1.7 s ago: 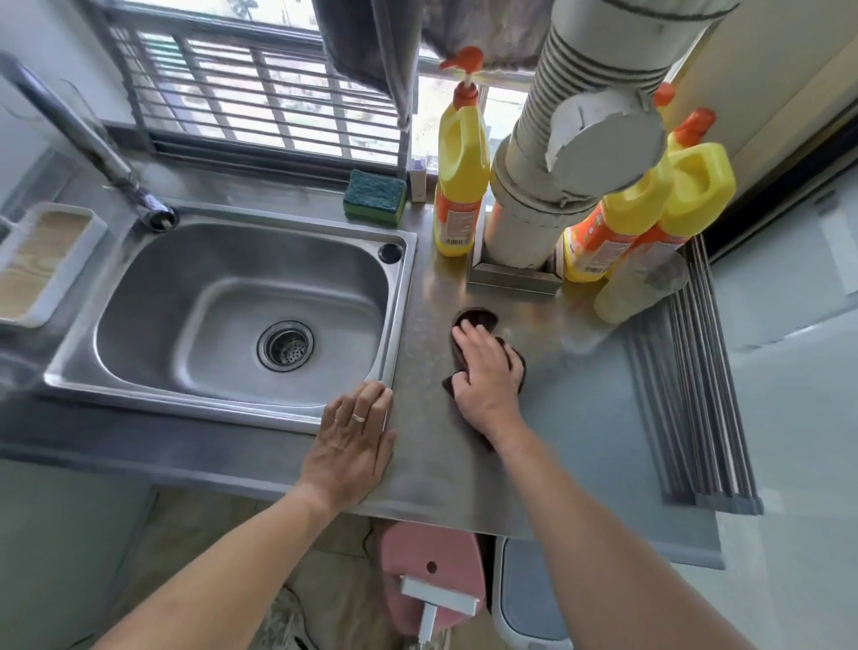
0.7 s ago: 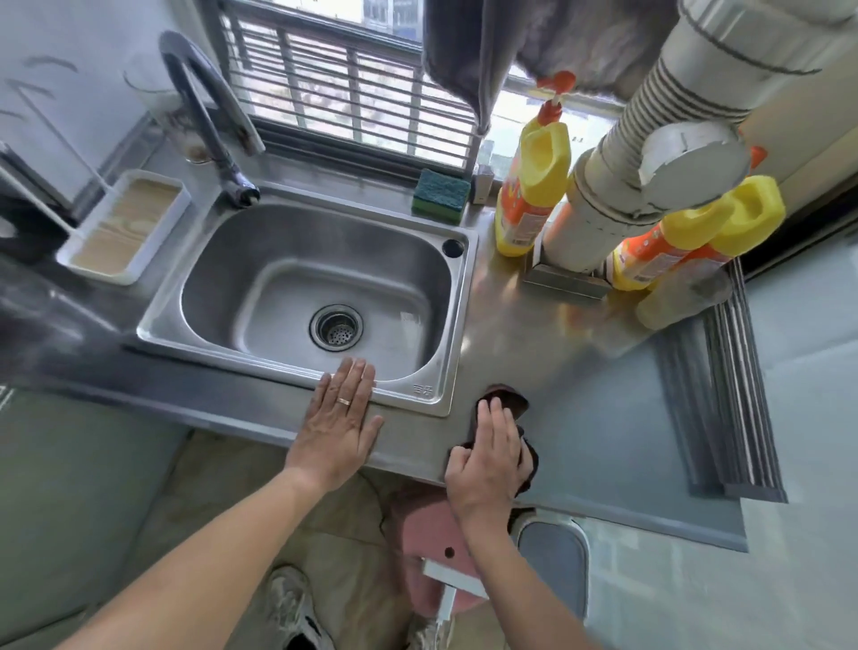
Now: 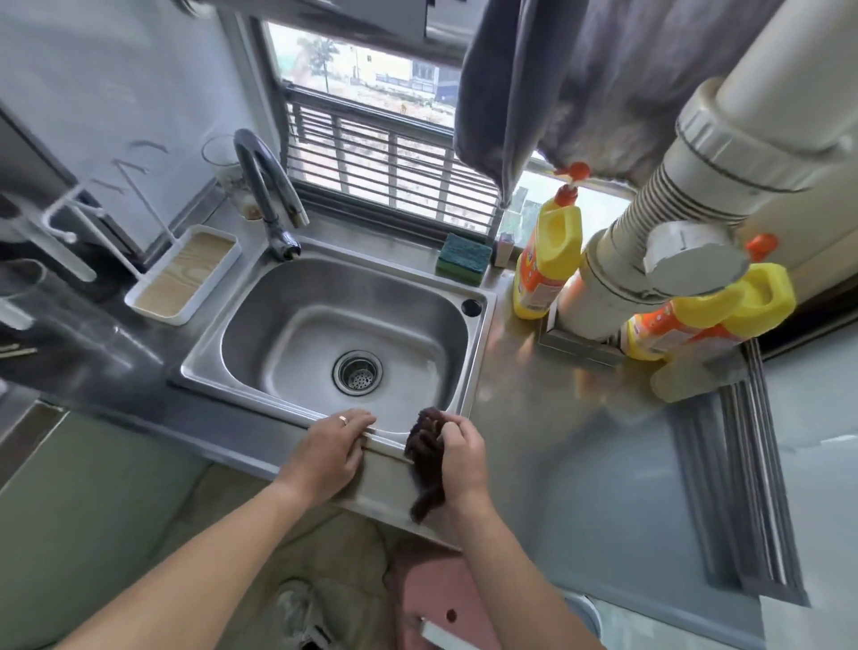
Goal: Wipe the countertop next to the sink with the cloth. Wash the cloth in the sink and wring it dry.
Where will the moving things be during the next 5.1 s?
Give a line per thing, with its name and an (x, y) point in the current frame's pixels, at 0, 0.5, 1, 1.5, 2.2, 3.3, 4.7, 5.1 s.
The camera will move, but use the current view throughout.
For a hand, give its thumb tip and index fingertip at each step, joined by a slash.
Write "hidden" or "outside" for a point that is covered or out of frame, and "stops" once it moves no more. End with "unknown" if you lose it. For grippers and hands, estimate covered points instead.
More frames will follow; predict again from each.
dark brown cloth: (426, 456) (354, 349) (342, 334) (330, 327) (328, 322) (336, 335) stops
left hand: (358, 438)/(371, 418) (301, 285)/(293, 290) (294, 251)/(292, 257) (297, 258)/(292, 262) (306, 298)/(352, 322) (329, 320)/(339, 325) (322, 322)/(326, 317) (323, 329)/(330, 335)
right hand: (439, 430)/(430, 423) (365, 320)/(356, 328) (361, 318)/(346, 316) (360, 309)/(331, 307) (345, 289)/(336, 298) (337, 310)/(344, 330) (352, 320)/(359, 316) (366, 308)/(369, 312)

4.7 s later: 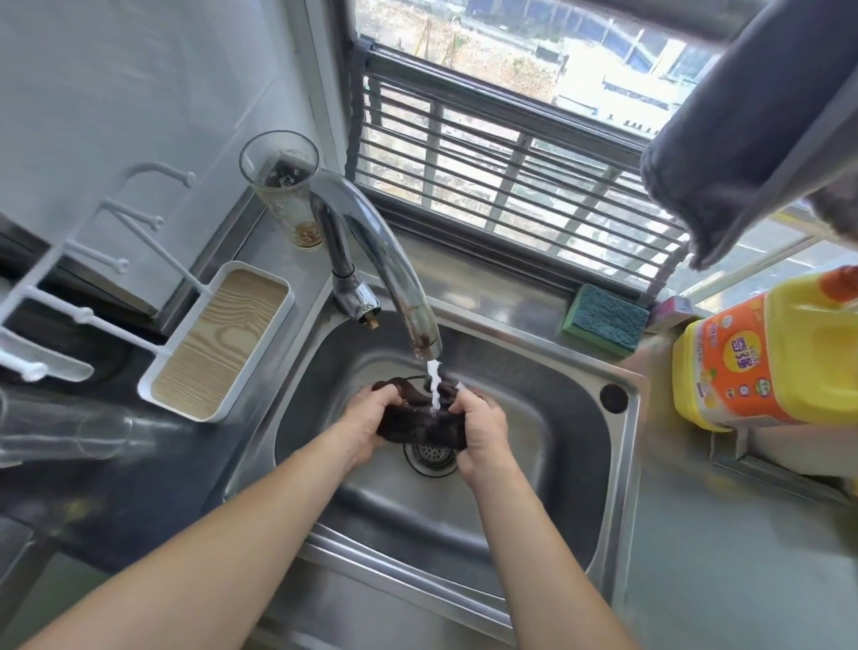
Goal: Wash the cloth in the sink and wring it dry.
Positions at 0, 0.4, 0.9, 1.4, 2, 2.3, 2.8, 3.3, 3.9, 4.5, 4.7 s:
dark brown cloth: (422, 418) (431, 427) (412, 439) (417, 433) (412, 436) (409, 450) (429, 417) (418, 434) (424, 422) (422, 457) (434, 431)
left hand: (402, 402)/(406, 392) (406, 416)/(417, 430) (412, 406)/(405, 394) (403, 397)/(429, 422) (406, 382)/(433, 415) (416, 391)/(434, 419) (405, 390)/(408, 403) (434, 389)/(442, 416) (411, 382)/(425, 390) (430, 387)/(443, 417) (426, 395)/(429, 401)
right hand: (446, 406)/(450, 391) (467, 394)/(467, 392) (417, 407)/(428, 413) (437, 382)/(429, 397) (416, 392)/(423, 418) (428, 393)/(422, 421) (463, 396)/(455, 404) (430, 383)/(435, 405) (433, 393)/(426, 391) (456, 384)/(437, 408) (458, 385)/(441, 405)

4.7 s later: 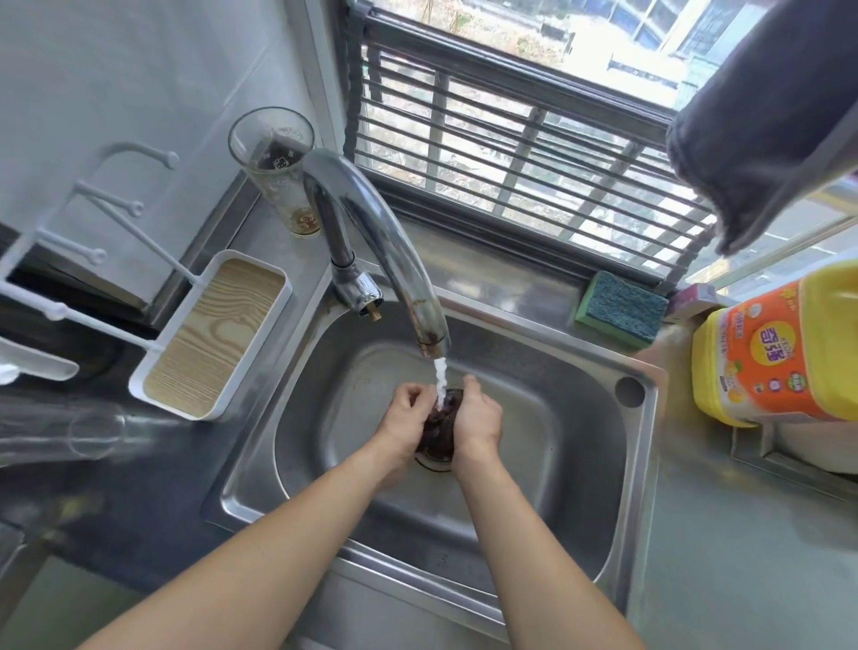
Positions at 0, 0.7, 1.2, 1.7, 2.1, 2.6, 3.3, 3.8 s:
dark brown cloth: (440, 426) (422, 427) (421, 407) (417, 411) (426, 414) (423, 421) (427, 412) (431, 421)
left hand: (432, 389)/(435, 395) (429, 373)/(439, 394) (390, 360)/(449, 393) (403, 371)/(440, 392) (424, 386)/(447, 405) (429, 413)/(437, 408) (421, 407)/(428, 400) (413, 376)/(436, 414)
right hand: (465, 378)/(447, 399) (439, 387)/(456, 394) (444, 372)/(422, 380) (407, 387)/(415, 388) (446, 377)/(433, 395) (453, 389)/(437, 407) (459, 381)/(437, 387) (428, 386)/(434, 408)

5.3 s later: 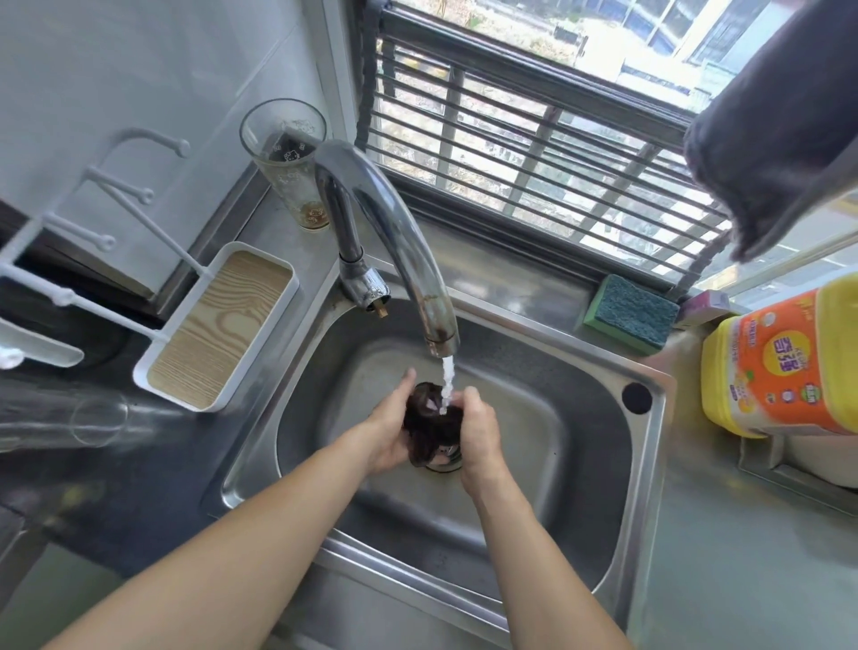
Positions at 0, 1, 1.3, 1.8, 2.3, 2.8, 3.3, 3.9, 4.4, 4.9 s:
dark brown cloth: (432, 423) (424, 439) (427, 422) (424, 425) (445, 426) (429, 428) (425, 437) (422, 407) (427, 415) (428, 437)
left hand: (420, 373)/(451, 407) (434, 394)/(438, 413) (408, 387)/(419, 394) (429, 387)/(424, 399) (453, 429)/(452, 431) (416, 372)/(440, 405) (431, 376)/(450, 402) (401, 410)/(415, 386) (424, 377)/(441, 409) (418, 377)/(441, 398)
right hand: (452, 395)/(435, 408) (456, 386)/(441, 405) (464, 385)/(451, 393) (458, 379)/(442, 408) (488, 380)/(469, 404) (428, 384)/(430, 406) (442, 377)/(437, 406) (447, 399)/(443, 395) (433, 404)/(454, 386) (422, 377)/(431, 411)

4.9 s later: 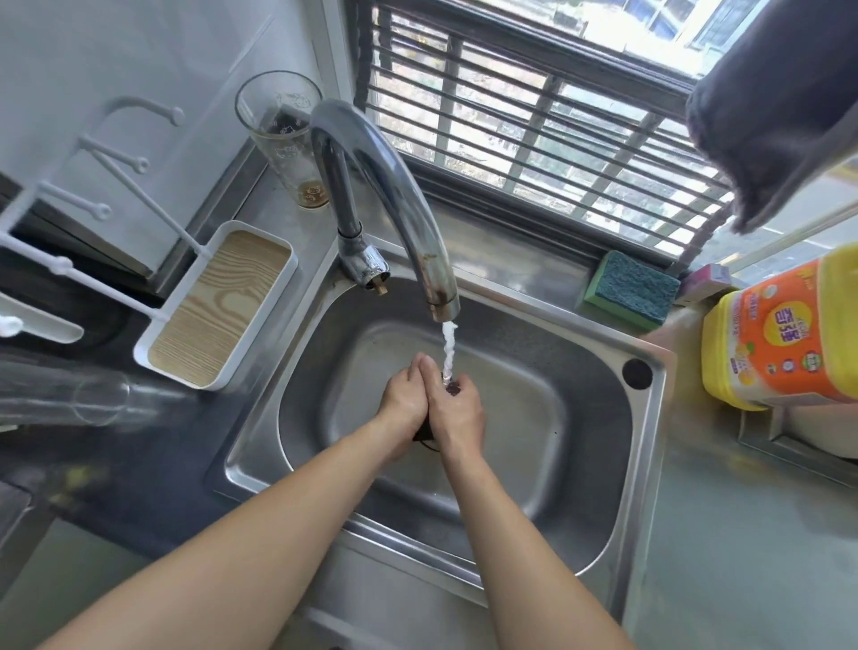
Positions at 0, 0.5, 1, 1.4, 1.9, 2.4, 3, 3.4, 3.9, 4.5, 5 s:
dark brown cloth: (429, 415) (424, 423) (432, 396) (429, 399) (436, 394) (431, 405) (440, 406) (444, 404) (433, 389) (433, 400) (427, 390)
left hand: (418, 357)/(442, 377) (433, 368)/(444, 386) (422, 364)/(446, 381) (414, 375)/(423, 357) (435, 387)/(433, 370) (416, 384)/(434, 381) (430, 371)/(448, 390) (448, 357)/(459, 386) (399, 353)/(410, 365) (419, 374)/(437, 382) (433, 364)/(460, 380)
right hand: (423, 355)/(432, 390) (450, 364)/(434, 388) (452, 371)/(439, 372) (440, 388)/(451, 390) (475, 370)/(463, 383) (454, 392)/(436, 386) (460, 381)/(459, 376) (454, 353)/(445, 385) (465, 369)/(480, 377) (485, 372)/(484, 373) (441, 352)/(444, 372)

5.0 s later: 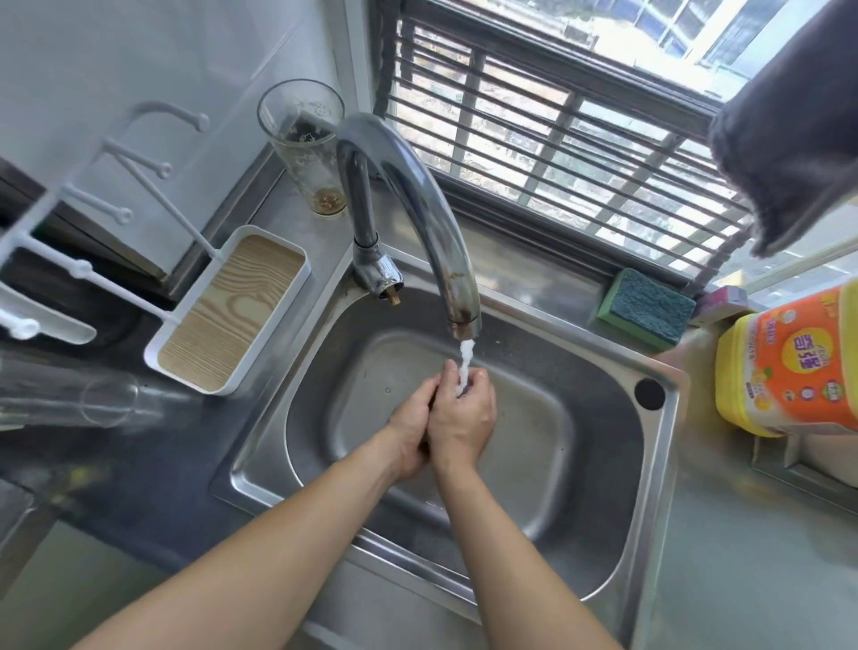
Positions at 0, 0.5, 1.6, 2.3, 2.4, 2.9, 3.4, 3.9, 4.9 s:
dark brown cloth: (436, 402) (427, 421) (442, 408) (442, 419) (446, 420) (439, 405) (442, 403) (440, 412) (448, 416)
left hand: (442, 376)/(469, 394) (425, 399)/(435, 408) (455, 364)/(465, 389) (453, 399)/(445, 420) (461, 387)/(456, 414) (459, 369)/(452, 387) (436, 361)/(441, 383) (438, 381)/(444, 401) (456, 387)/(449, 416)
right hand: (451, 365)/(453, 384) (443, 381)/(444, 403) (482, 346)/(472, 372) (479, 374)/(465, 390) (481, 369)/(464, 384) (464, 366)/(450, 385) (477, 386)/(467, 400) (472, 383)/(464, 395) (479, 371)/(460, 388)

